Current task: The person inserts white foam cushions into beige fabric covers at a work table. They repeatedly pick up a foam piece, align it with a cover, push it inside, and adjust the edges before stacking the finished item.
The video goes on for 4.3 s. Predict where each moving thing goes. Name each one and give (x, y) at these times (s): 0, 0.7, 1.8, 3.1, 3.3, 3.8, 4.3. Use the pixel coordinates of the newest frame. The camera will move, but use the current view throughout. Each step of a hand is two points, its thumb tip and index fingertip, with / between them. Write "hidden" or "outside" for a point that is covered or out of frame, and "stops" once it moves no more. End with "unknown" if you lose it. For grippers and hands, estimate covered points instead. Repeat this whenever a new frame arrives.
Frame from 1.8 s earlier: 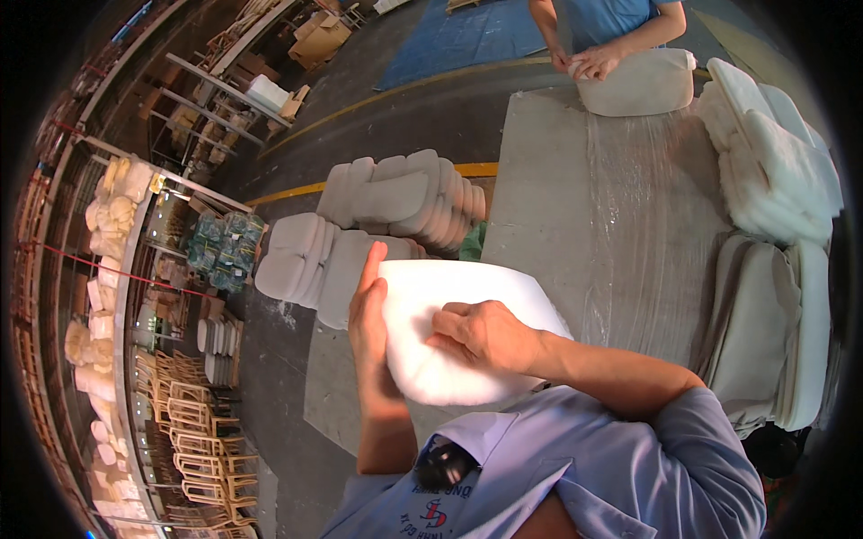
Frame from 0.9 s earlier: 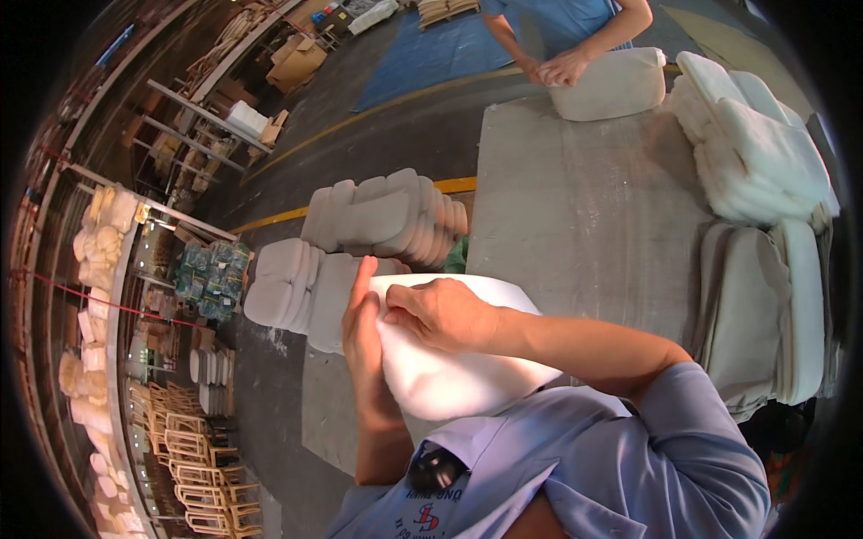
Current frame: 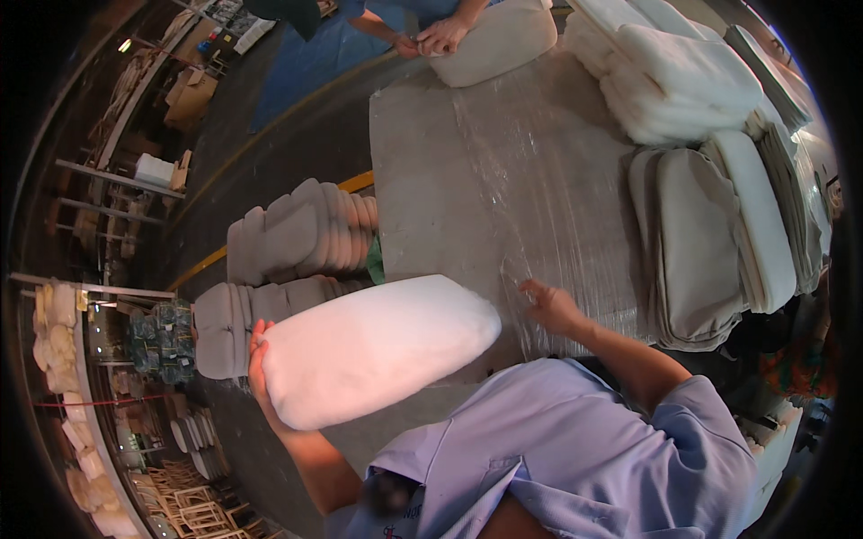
white foam cushion: (380, 350) (442, 297) (491, 303) stops
small white fiber scrap: hidden hidden hidden hidden hidden (366, 319) (392, 251)
left hand: (261, 350)/(266, 325) (338, 341)/(348, 332) (459, 320)/(464, 315) (529, 371)/(522, 354) (497, 365)/(489, 348) (366, 315)/(367, 310) (391, 252)/(394, 249)
right hand: (526, 307)/(522, 289) (545, 277)/(549, 272) (572, 311)/(569, 319) (522, 316)/(499, 327) (483, 306)/(470, 317) (394, 235)/(402, 230) (426, 226)/(428, 200)

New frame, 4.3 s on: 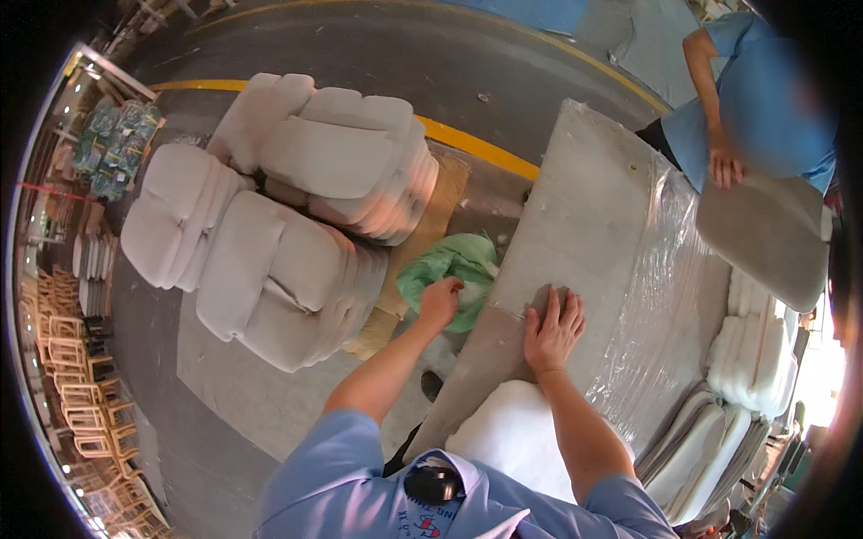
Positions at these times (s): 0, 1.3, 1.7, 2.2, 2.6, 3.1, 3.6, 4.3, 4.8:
white foam cushion: (519, 442) (519, 442) (519, 442) (542, 430) (566, 442) (557, 464) (571, 472) (574, 488) (571, 486)
beige fabric cover: (690, 455) (690, 455) (690, 455) (690, 455) (690, 455) (690, 455) (690, 455) (689, 481) (710, 490)
left hand: (459, 287)/(461, 283) (397, 372)/(401, 351) (377, 370)/(380, 351) (503, 360)/(499, 347) (497, 361)/(493, 346) (496, 419)/(491, 396) (556, 494)/(594, 477) (565, 507)/(596, 484) (695, 470)/(711, 431)
right hand: (532, 312)/(555, 288) (530, 302)/(549, 281) (632, 413)/(629, 403) (624, 440)/(615, 431) (652, 469)/(639, 452) (630, 493)/(619, 484) (668, 454)/(673, 448) (713, 458)/(713, 452) (734, 522)/(733, 508)

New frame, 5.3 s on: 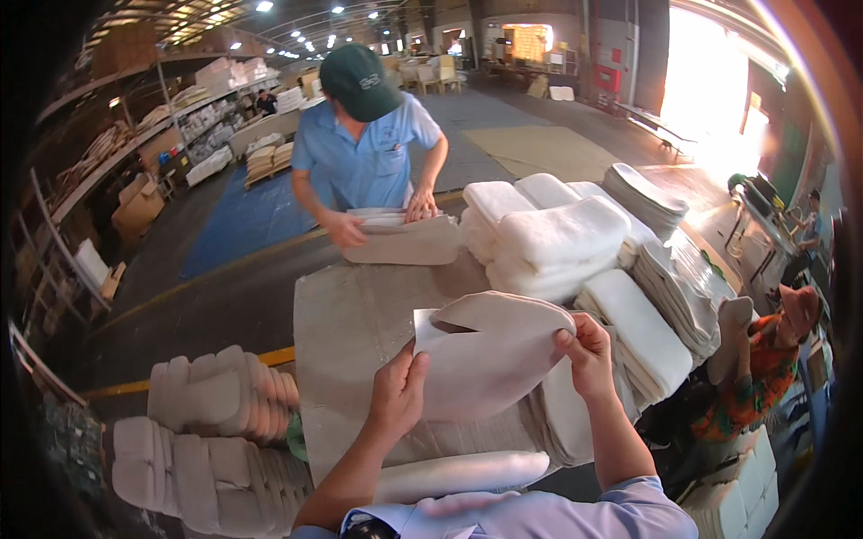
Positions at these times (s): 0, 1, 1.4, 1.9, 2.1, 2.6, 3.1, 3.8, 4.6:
beige fabric cover: (488, 353) (481, 382) (488, 390) (477, 385) (464, 385) (414, 401) (417, 395) (427, 381) (496, 400)
left hand: (423, 353)/(426, 338) (426, 401)/(436, 394) (424, 414)/(429, 404) (423, 401)/(429, 394) (413, 394)/(421, 386) (383, 361)/(393, 353) (402, 352)/(399, 346) (357, 370)/(348, 368) (387, 346)/(377, 322)
right hand: (559, 332)/(554, 324) (686, 379)/(747, 256) (741, 378)/(815, 300) (707, 360)/(771, 314) (562, 348)/(579, 318) (459, 408)/(458, 393) (427, 361)/(420, 347) (496, 343)/(497, 333) (432, 386)/(432, 370)

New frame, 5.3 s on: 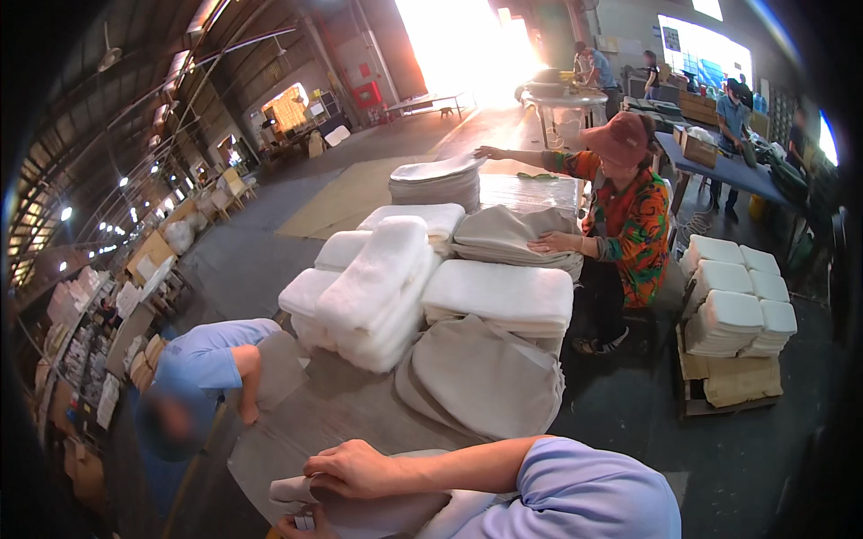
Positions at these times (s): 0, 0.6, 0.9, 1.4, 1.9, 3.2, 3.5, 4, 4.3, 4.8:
white foam cushion: (456, 516) (456, 516) (456, 516) outside outside stops
beige fabric cover: (371, 505) (377, 509) (346, 492) (271, 526) (298, 538) (332, 510) (362, 519) (353, 506) (365, 512) (333, 517)
left hand: (311, 504)/(289, 511) (309, 518)/(330, 500) (263, 514)/(271, 489) outside/(250, 536) outside/(271, 536) (344, 528)/(353, 516) (345, 532)/(350, 521) (334, 538)/(326, 519) outside/(345, 518) outside/(303, 530)
right hand: (316, 483)/(315, 476) (305, 494)/(308, 488) (315, 512)/(314, 505) (484, 519)/(445, 506) (483, 510)/(445, 470) (430, 488)/(394, 459) (354, 469)/(351, 466) (365, 455)/(374, 459) (358, 451)/(363, 457) (340, 457)/(340, 461)

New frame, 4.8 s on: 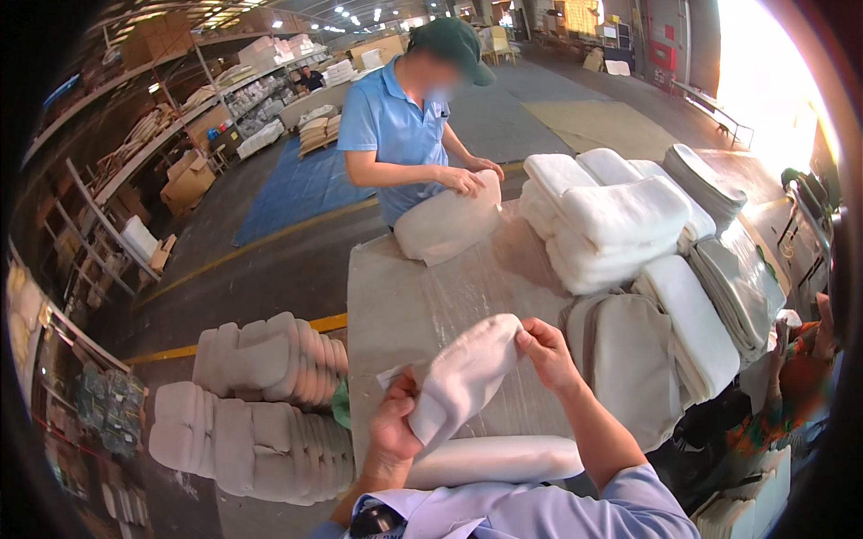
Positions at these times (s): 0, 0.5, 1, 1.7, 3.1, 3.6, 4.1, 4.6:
beige fabric cover: (462, 377) (451, 357) (442, 354) (473, 383) (494, 430) (496, 445) (475, 431) (438, 441)
left hand: (408, 408)/(426, 366) (395, 402)/(432, 357) (383, 388)/(420, 355) (401, 394)/(432, 369) (393, 430)/(422, 443) (417, 450)/(439, 449) (396, 454)/(405, 454) (381, 458)/(384, 460)
right hand: (518, 333)/(510, 336) (484, 287)/(477, 291) (524, 316)/(521, 314) (532, 331)/(527, 325) (445, 414)/(446, 420) (441, 429)/(442, 439) (407, 438)/(418, 440) (383, 447)/(382, 448)

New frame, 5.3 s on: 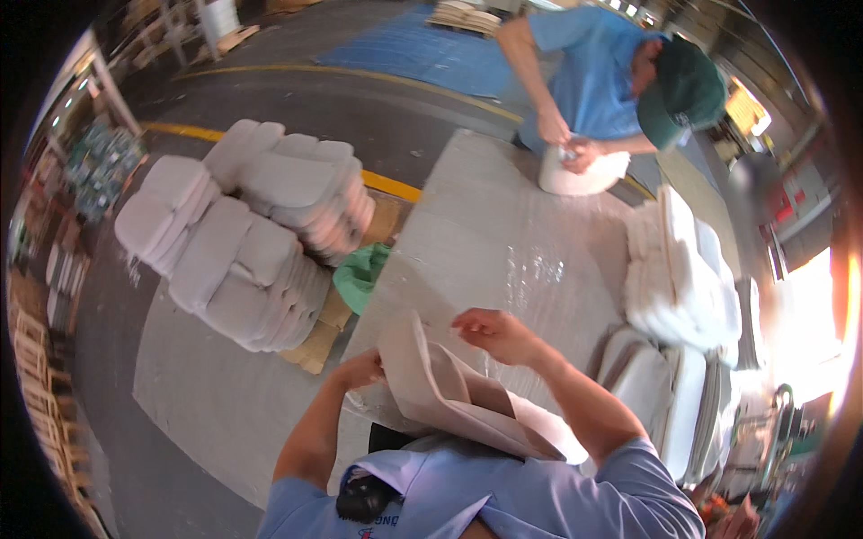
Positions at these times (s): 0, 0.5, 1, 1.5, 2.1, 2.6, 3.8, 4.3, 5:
beige fabric cover: (458, 398) (452, 409) (468, 401) (473, 405) (459, 430) (456, 468) (460, 460) (459, 468) (487, 483)
left hand: (394, 379)/(404, 356) (388, 375)/(397, 357) (390, 374)/(402, 358) (397, 377)/(411, 362) (380, 386)/(394, 372) (350, 351)/(364, 338) (427, 371)/(435, 369) (436, 413)/(436, 415) (471, 408)/(505, 407)
right hand: (459, 340)/(454, 331) (540, 483)/(542, 464) (572, 475)/(577, 464) (589, 483)/(592, 471) (578, 503)/(584, 490) (543, 515)/(548, 510) (503, 528)/(512, 523) stops

